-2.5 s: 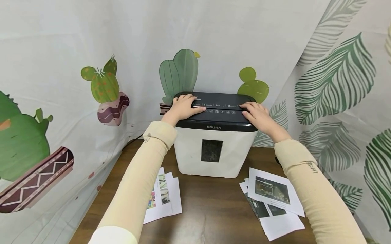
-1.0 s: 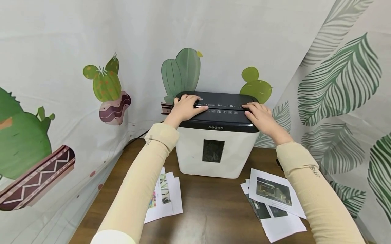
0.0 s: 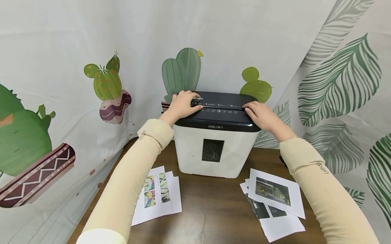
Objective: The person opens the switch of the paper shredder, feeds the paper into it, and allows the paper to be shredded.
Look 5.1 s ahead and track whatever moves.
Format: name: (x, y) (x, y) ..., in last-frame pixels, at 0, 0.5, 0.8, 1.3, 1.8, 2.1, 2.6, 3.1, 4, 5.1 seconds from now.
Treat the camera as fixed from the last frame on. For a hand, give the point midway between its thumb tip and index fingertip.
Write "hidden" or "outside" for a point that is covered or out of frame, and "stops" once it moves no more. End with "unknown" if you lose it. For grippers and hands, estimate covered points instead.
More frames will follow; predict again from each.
left hand: (203, 101) (200, 103) (198, 106) (195, 117) (186, 130) (174, 136) (167, 151) (163, 164) (155, 171) (154, 175)
right hand: (247, 108) (246, 112) (246, 114) (240, 123) (230, 140) (224, 152) (220, 163) (217, 179) (209, 197) (211, 197)

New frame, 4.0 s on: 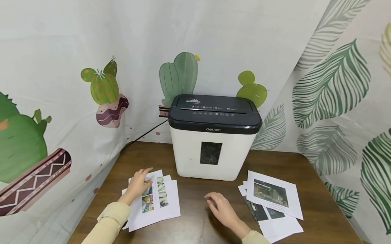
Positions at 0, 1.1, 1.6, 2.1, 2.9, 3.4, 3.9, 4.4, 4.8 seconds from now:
paper sheet with four colorful photos: (151, 199) (152, 198) (152, 197) (155, 200) (168, 199) (178, 195) (194, 193) (203, 194) (206, 192)
left hand: (153, 175) (151, 179) (148, 178) (145, 185) (152, 186) (162, 186) (176, 190) (185, 193) (188, 192)
right hand: (208, 200) (209, 200) (212, 197) (219, 192) (221, 195) (218, 195) (218, 194) (222, 193) (223, 192)

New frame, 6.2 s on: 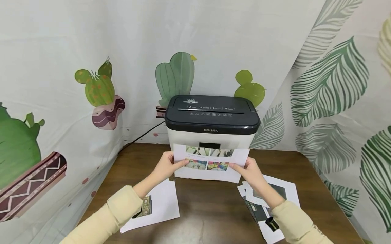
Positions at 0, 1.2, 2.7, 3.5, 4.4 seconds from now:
paper sheet with four colorful photos: (209, 163) (210, 115) (212, 99) (209, 104) (209, 110)
left hand: (190, 160) (187, 112) (189, 94) (190, 100) (188, 101)
right hand: (230, 162) (243, 112) (241, 101) (242, 102) (239, 104)

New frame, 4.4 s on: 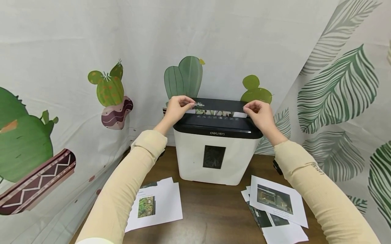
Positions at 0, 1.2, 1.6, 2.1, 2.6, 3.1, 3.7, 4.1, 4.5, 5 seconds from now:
paper sheet with one green photo: (154, 205) (154, 205) (154, 205) (154, 205) (154, 205) (154, 205) (154, 204) (156, 204) (156, 203) (161, 202)
left hand: (196, 103) (177, 116) (167, 133) (164, 153) (153, 170) (150, 188) (150, 193) (149, 193) (148, 193) (155, 190)
right hand: (246, 108) (239, 122) (231, 136) (217, 158) (204, 178) (202, 187) (202, 191) (203, 192) stops

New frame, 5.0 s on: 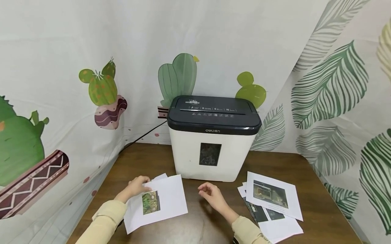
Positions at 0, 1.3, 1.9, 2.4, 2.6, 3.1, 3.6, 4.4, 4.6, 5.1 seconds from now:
paper sheet with one green photo: (158, 201) (186, 198) (197, 192) (203, 188) (203, 188) (203, 184) (206, 177) (208, 162) (210, 156) (212, 132)
left hand: (152, 189) (177, 188) (174, 188) (179, 187) (184, 186) (188, 180) (190, 172) (189, 157) (188, 151) (185, 129)
right hand: (200, 192) (206, 193) (218, 190) (223, 189) (223, 188) (224, 184) (229, 178) (236, 166) (238, 161) (242, 136)

